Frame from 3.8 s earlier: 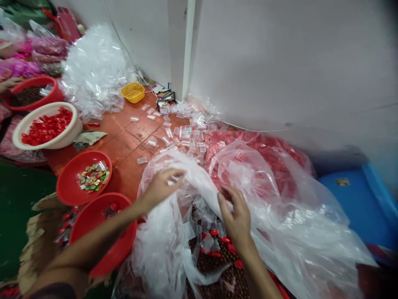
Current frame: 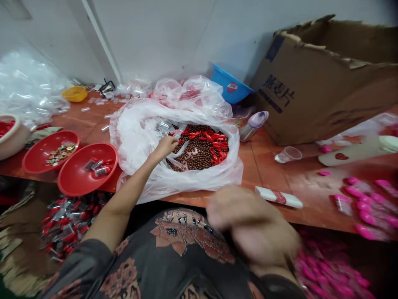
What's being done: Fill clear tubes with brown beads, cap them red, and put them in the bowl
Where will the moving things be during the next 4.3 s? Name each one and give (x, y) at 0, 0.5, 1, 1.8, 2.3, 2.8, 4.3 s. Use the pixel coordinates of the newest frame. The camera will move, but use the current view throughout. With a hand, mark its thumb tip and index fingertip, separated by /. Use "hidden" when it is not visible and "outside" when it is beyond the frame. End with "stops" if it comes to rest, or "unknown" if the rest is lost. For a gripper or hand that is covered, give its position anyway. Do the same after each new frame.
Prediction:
clear plastic tube: hidden hidden (178, 134) (179, 144) (183, 145) (186, 139) (185, 153)
red cap: hidden hidden hidden (193, 169) (192, 165) (194, 161) (197, 144)
left hand: (177, 143)/(179, 144) (173, 143)/(175, 142) (176, 137)/(179, 133) (183, 145)/(179, 143) (186, 146)/(184, 140) (191, 142)/(189, 138) (186, 156)/(188, 151)
right hand: (214, 195)/(201, 192) (181, 144)/(179, 144) (183, 156)/(181, 153) (191, 170)/(189, 166) (196, 168)/(194, 163) (198, 166)/(195, 160) (196, 148)/(195, 145)

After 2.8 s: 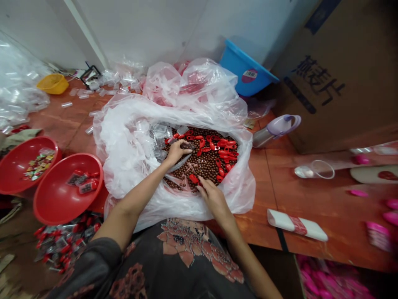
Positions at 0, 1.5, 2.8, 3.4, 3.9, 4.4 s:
clear plastic tube: (186, 147) (182, 179) (181, 186) (188, 191) (187, 191) (194, 192)
red cap: (194, 179) (199, 168) (187, 177) (189, 178) (184, 178) (191, 179)
left hand: (191, 151)/(189, 145) (184, 183)/(187, 172) (184, 186)/(187, 176) (187, 183)/(189, 179) (187, 174)/(189, 178) unknown
right hand: (200, 186)/(196, 176) (197, 175)/(196, 169) (199, 184)/(186, 176) (183, 191)/(189, 175) (182, 194)/(185, 174) (186, 188)/(189, 174)

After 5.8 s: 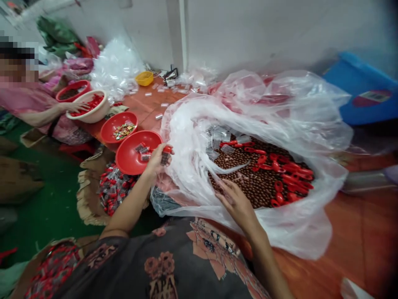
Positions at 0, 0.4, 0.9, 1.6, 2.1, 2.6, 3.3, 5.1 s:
clear plastic tube: (165, 158) (147, 154) hidden hidden hidden hidden hidden hidden
clear plastic tube: hidden hidden (231, 145) (245, 153) (243, 158) (243, 172) (242, 184) (230, 177)
red cap: hidden hidden hidden (265, 162) (266, 165) (273, 176) (253, 182) (238, 172)
left hand: (165, 142)/(170, 146) (179, 137)/(179, 135) (231, 152)/(236, 150) (254, 158)/(252, 154) (248, 162)/(249, 154) (248, 179)/(251, 170) (249, 192)/(253, 184) (272, 196)/(272, 183)
right hand: (219, 193)/(216, 180) (239, 176)/(235, 170) (277, 173)/(271, 170) (272, 166)/(271, 159) (260, 164)/(263, 161) (275, 180)/(275, 168) (262, 190)/(254, 176) (252, 201)/(269, 186)

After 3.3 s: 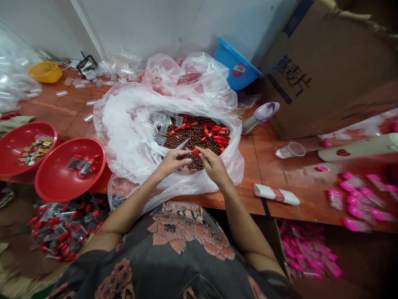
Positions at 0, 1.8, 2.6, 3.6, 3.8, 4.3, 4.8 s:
clear plastic tube: (190, 157) (182, 156) (193, 168) (87, 167) stops
red cap: (196, 152) (187, 149) (194, 160) (112, 167) (94, 168) stops
clear plastic tube: hidden hidden hidden hidden hidden (169, 122) (165, 133)
red cap: hidden hidden hidden hidden hidden (178, 134) (198, 158)
left hand: (193, 161)/(195, 153) (208, 156)/(206, 146) (197, 151)/(201, 150) (76, 139)/(78, 141) (138, 127)/(143, 126) (164, 134)/(167, 134) (167, 138)/(169, 136)
right hand: (200, 154)/(193, 147) (197, 166)/(204, 150) (187, 173)/(194, 154) (188, 161)/(184, 152) (185, 145)/(179, 142) (181, 135)/(178, 134) (200, 161)/(198, 160)

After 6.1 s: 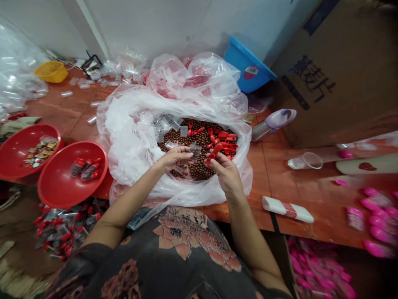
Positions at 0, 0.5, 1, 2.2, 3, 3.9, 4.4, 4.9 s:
clear plastic tube: (195, 151) (190, 163) (192, 167) (192, 169) (185, 172) (185, 169) (187, 171) (187, 175)
red cap: (213, 155) (208, 156) (196, 155) (191, 161) (186, 163) (187, 162) (188, 162) (188, 166)
left hand: (195, 156)/(194, 153) (189, 170)/(194, 158) (192, 175)/(198, 163) (191, 169)/(196, 165) (178, 150)/(196, 158) (180, 152)/(194, 153) unknown
right hand: (210, 159)/(211, 151) (205, 163)/(207, 154) (200, 161)/(198, 152) (199, 162)/(195, 158) (181, 181)/(188, 155) (194, 160)/(197, 159) (190, 168)/(188, 164) (181, 184)/(186, 156)

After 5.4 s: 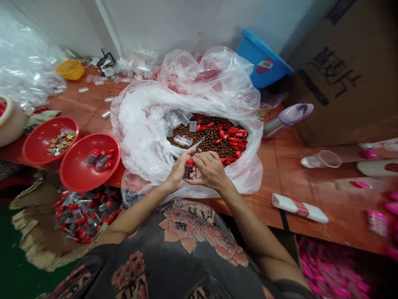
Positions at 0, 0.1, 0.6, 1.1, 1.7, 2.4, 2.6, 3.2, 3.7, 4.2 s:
clear plastic tube: (188, 170) (186, 169) (181, 172) (184, 171) (103, 152) stops
red cap: (190, 163) (187, 160) (181, 164) (183, 163) hidden hidden hidden hidden hidden hidden
clear plastic tube: hidden hidden hidden hidden hidden (185, 134) (193, 126) (212, 132) (213, 130) (205, 132)
left hand: (191, 151)/(197, 147) (188, 150)/(196, 147) (183, 154)/(192, 152) (179, 148)/(190, 154) (102, 136)/(98, 134) (188, 135)/(186, 134) (194, 133)/(195, 125) (217, 133)/(213, 129) (220, 131)/(217, 125) (210, 139)/(205, 129)
right hand: (186, 178)/(189, 159) (185, 177)/(187, 158) (181, 180)/(180, 161) (179, 178)/(177, 159) (198, 162)/(195, 152) (221, 148)/(216, 146) (222, 146)/(217, 144) (232, 140)/(226, 139) (233, 140)/(227, 135) (221, 126)/(222, 120)

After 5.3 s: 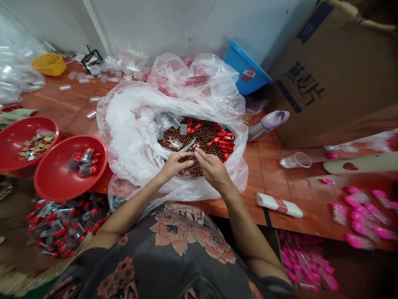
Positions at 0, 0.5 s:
red cap: (198, 153) (205, 161)
right hand: (200, 163)/(192, 154) (200, 167)/(200, 153)

